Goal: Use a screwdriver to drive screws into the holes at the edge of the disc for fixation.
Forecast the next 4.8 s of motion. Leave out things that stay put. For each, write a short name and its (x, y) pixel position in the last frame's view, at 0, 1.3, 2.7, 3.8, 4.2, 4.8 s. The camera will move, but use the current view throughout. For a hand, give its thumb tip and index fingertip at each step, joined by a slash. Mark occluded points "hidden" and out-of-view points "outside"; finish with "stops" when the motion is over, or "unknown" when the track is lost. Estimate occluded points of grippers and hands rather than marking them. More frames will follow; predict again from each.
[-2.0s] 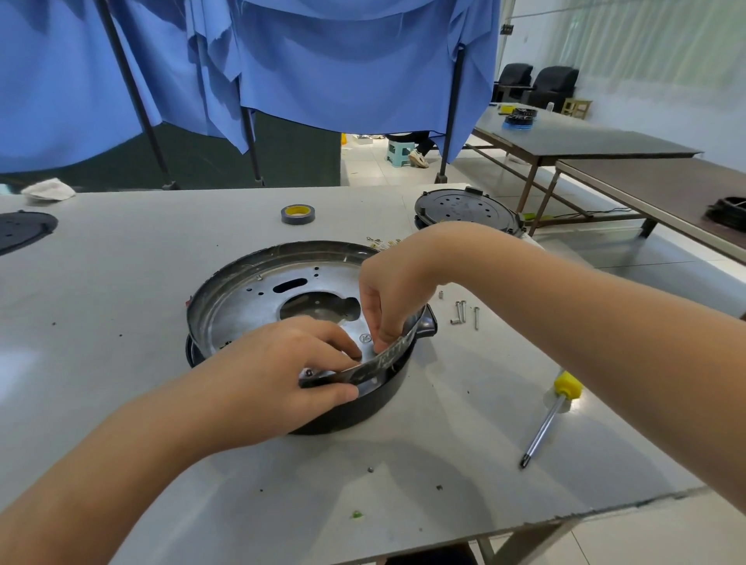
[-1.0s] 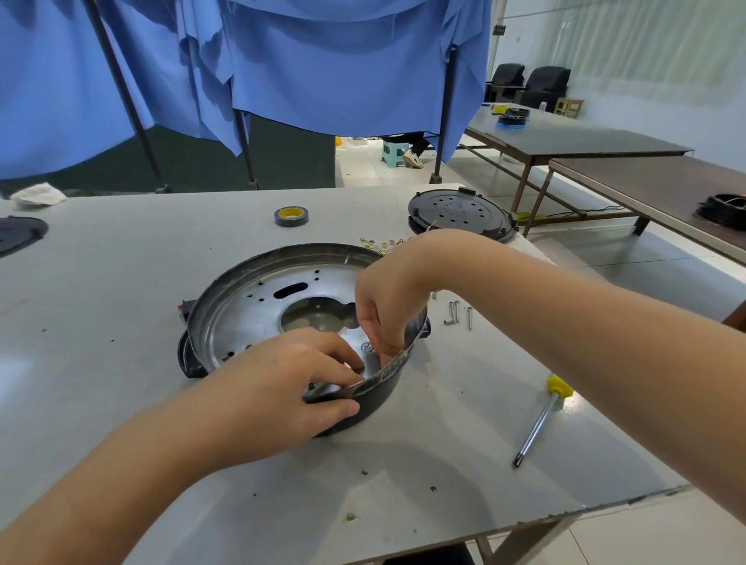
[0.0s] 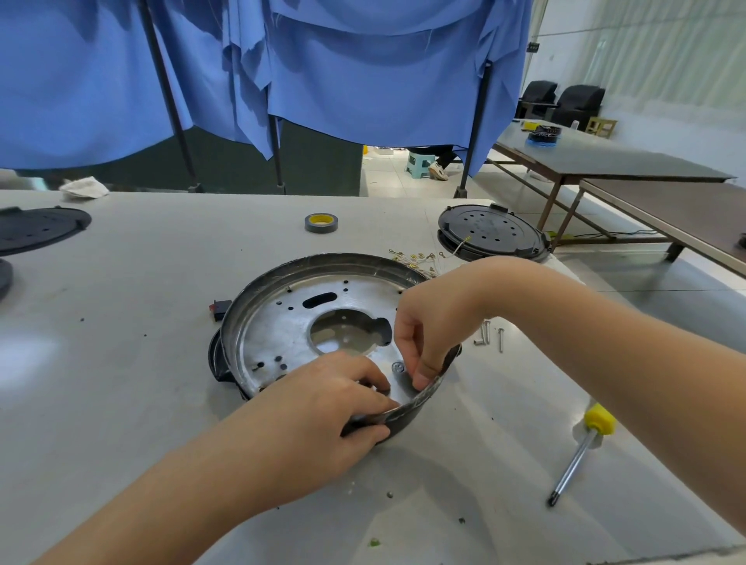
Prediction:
green and yellow screwdriver: (598, 422) (598, 422) (553, 360) (425, 231) (429, 238) (434, 245)
left hand: (393, 425)/(407, 410) (410, 434)/(403, 400) (415, 370)/(420, 376) (422, 370)/(426, 367) (424, 373)/(431, 370) (438, 371)/(427, 370)
right hand: (414, 387)/(418, 377) (426, 293)/(442, 305) (517, 310)/(513, 299) (411, 156)/(415, 181) (421, 174)/(421, 193) (414, 204)/(424, 227)

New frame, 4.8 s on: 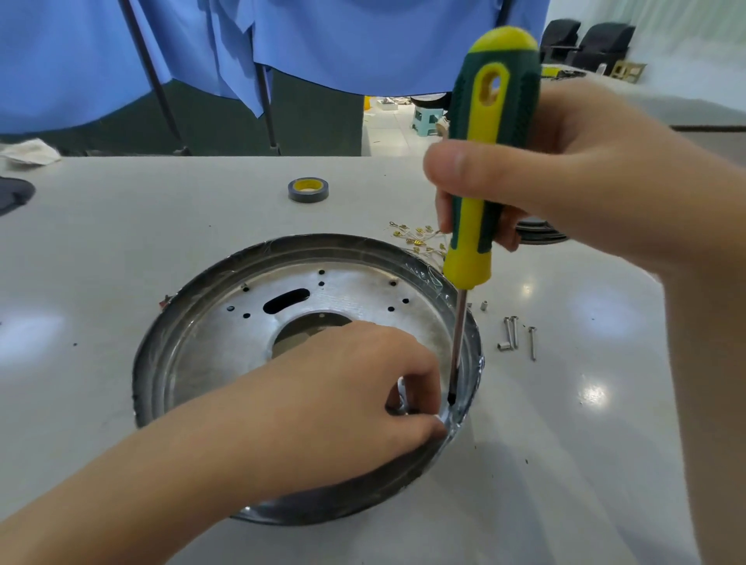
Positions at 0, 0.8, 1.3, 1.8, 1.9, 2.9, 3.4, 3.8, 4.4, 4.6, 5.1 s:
round metal disc with black housing: (308, 370) (305, 372) (302, 373) (296, 374) (296, 373) (291, 381) (297, 377) (295, 378) (292, 385) (292, 390) (288, 412)
green and yellow screwdriver: (469, 259) hidden (425, 322) (405, 390) (403, 390) hidden hidden hidden hidden hidden hidden
left hand: (455, 418)/(438, 407) (445, 411)/(429, 404) (409, 400)/(392, 387) (402, 558)/(398, 419) (391, 538)/(404, 408) outside/(443, 388) outside/(439, 403) (421, 557)/(430, 402) (429, 540)/(433, 408) (439, 538)/(426, 412) (453, 342)/(447, 356)
right hand: (418, 157)/(436, 198) (457, 65)/(472, 92) (396, 376)/(423, 353) (407, 412)/(435, 390) (404, 412)/(429, 388) (404, 169)/(424, 189) (420, 106)/(452, 140) (422, 144)/(448, 181) (405, 315)/(400, 212) (330, 296)/(416, 231) (355, 250)/(394, 214)

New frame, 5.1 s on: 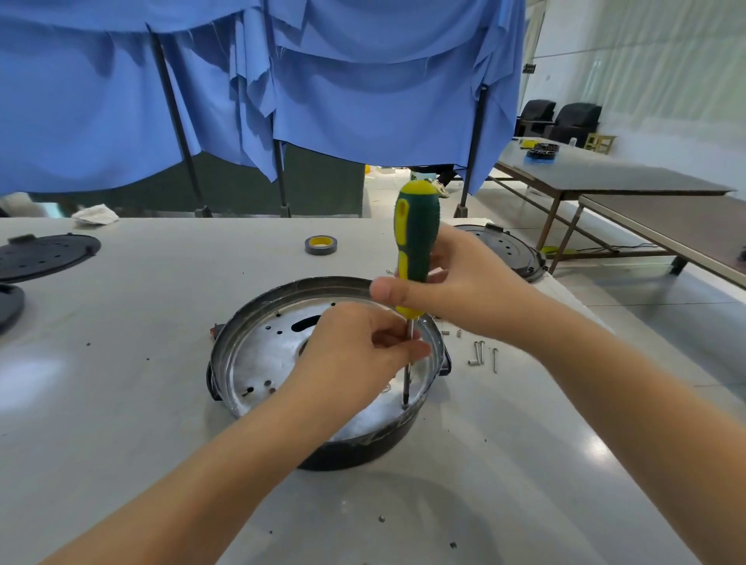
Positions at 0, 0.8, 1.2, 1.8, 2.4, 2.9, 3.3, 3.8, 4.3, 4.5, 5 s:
green and yellow screwdriver: (411, 301) (418, 302) (421, 301) (438, 302) (426, 300) (418, 301) (425, 306) (419, 305) (422, 303) (426, 301) (415, 303)
left hand: (426, 343)/(421, 350) (413, 395)/(402, 351) stops
right hand: (367, 279)/(386, 262) (374, 262)/(410, 200) (393, 198)/(451, 216) (382, 224)/(462, 222) (410, 210)/(411, 220) (380, 221)/(419, 229) (382, 222)/(446, 226) (370, 218)/(436, 217) (407, 205)/(425, 226) (395, 210)/(439, 225) (398, 188)/(403, 225)

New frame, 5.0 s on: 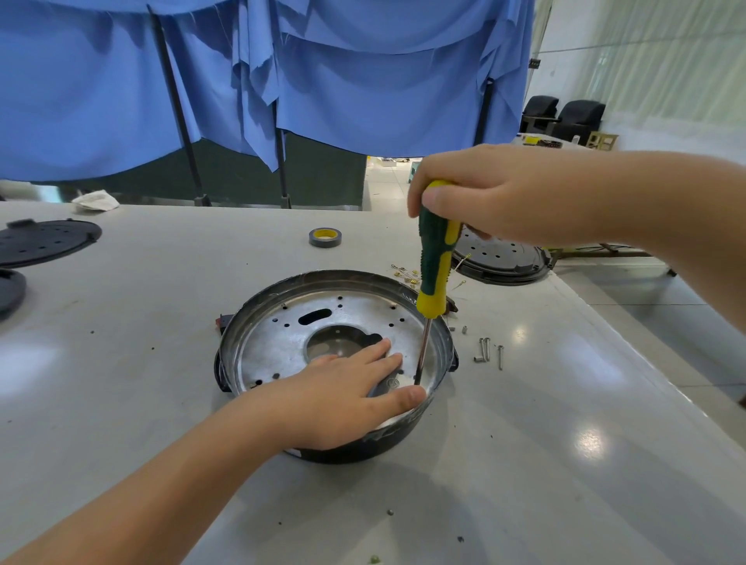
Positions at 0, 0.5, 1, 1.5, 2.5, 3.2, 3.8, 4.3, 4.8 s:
left hand: (422, 392)/(408, 347) (421, 394)/(407, 349) (421, 392)/(407, 349) (407, 396)/(412, 354) (445, 373)/(434, 365) (426, 365)/(449, 355) (423, 353)/(440, 350) (448, 366)/(428, 361) (432, 356)/(437, 364)
right hand: (418, 183)/(420, 220) (394, 211)/(475, 225) (427, 199)/(456, 221) (419, 223)/(412, 221) (377, 215)/(497, 202) (414, 220)/(425, 207) (433, 220)/(389, 191) (391, 219)/(469, 198) (427, 214)/(403, 201)

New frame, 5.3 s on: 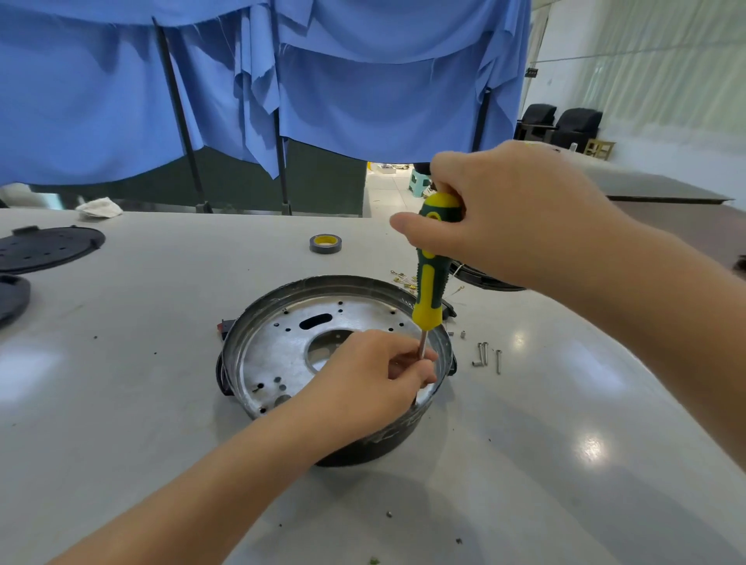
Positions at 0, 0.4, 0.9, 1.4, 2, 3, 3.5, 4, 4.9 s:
round metal disc with black housing: (337, 365) (336, 365) (336, 365) (337, 365) (337, 365) (352, 368) (351, 369) (353, 370) (359, 341)
green and yellow screwdriver: (428, 311) (430, 314) (435, 308) (437, 309) (449, 298) (534, 326) (516, 324) stops
silver screw: (413, 406) (413, 407) (413, 407) (413, 406) (413, 403) (439, 392) (437, 391) (437, 391) (438, 338)
left hand: (429, 362)/(440, 360) (405, 407)/(419, 366) (405, 405)/(422, 365) (406, 403)/(423, 370) (406, 402)/(419, 375) (425, 372)/(434, 373) (310, 471)/(310, 423) (288, 450)/(284, 438) (343, 422)/(337, 410)
right hand: (390, 211)/(463, 212) (420, 227)/(399, 232) (413, 214)/(475, 227) (404, 218)/(495, 225) (443, 195)/(472, 231) (548, 340)/(551, 333) (508, 353)/(513, 333) (466, 369)/(459, 367) (477, 366)/(472, 365)

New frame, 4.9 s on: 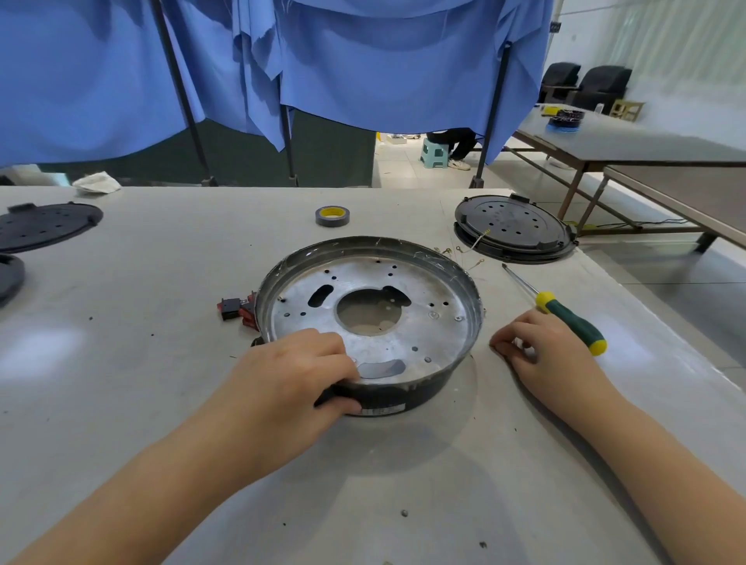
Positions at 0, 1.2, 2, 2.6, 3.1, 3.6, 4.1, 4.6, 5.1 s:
round metal disc with black housing: (368, 322) (325, 225) (318, 224) (325, 268) (339, 304) (350, 315) (360, 299) (365, 279) (372, 265)
silver screw: (458, 318) hidden hidden hidden (425, 273) (436, 281) (447, 289) (456, 279) (465, 271)
silver screw: hidden (372, 263) hidden hidden (464, 349) stops
left hand: (352, 411)/(344, 399) (299, 230)/(296, 240) (309, 242)/(303, 250) (371, 339)/(364, 332) (371, 387)/(360, 387) (353, 411)/(326, 391) (327, 365)/(358, 370) (339, 364)/(361, 351) (344, 374)/(360, 343)
right hand: (499, 346)/(493, 346) (386, 274)/(371, 258) (363, 273)/(360, 259) (395, 351)/(382, 343) (387, 365)/(368, 396) (395, 354)/(367, 388) (392, 359)/(360, 366) (376, 359)/(347, 357) (384, 378)/(358, 358)

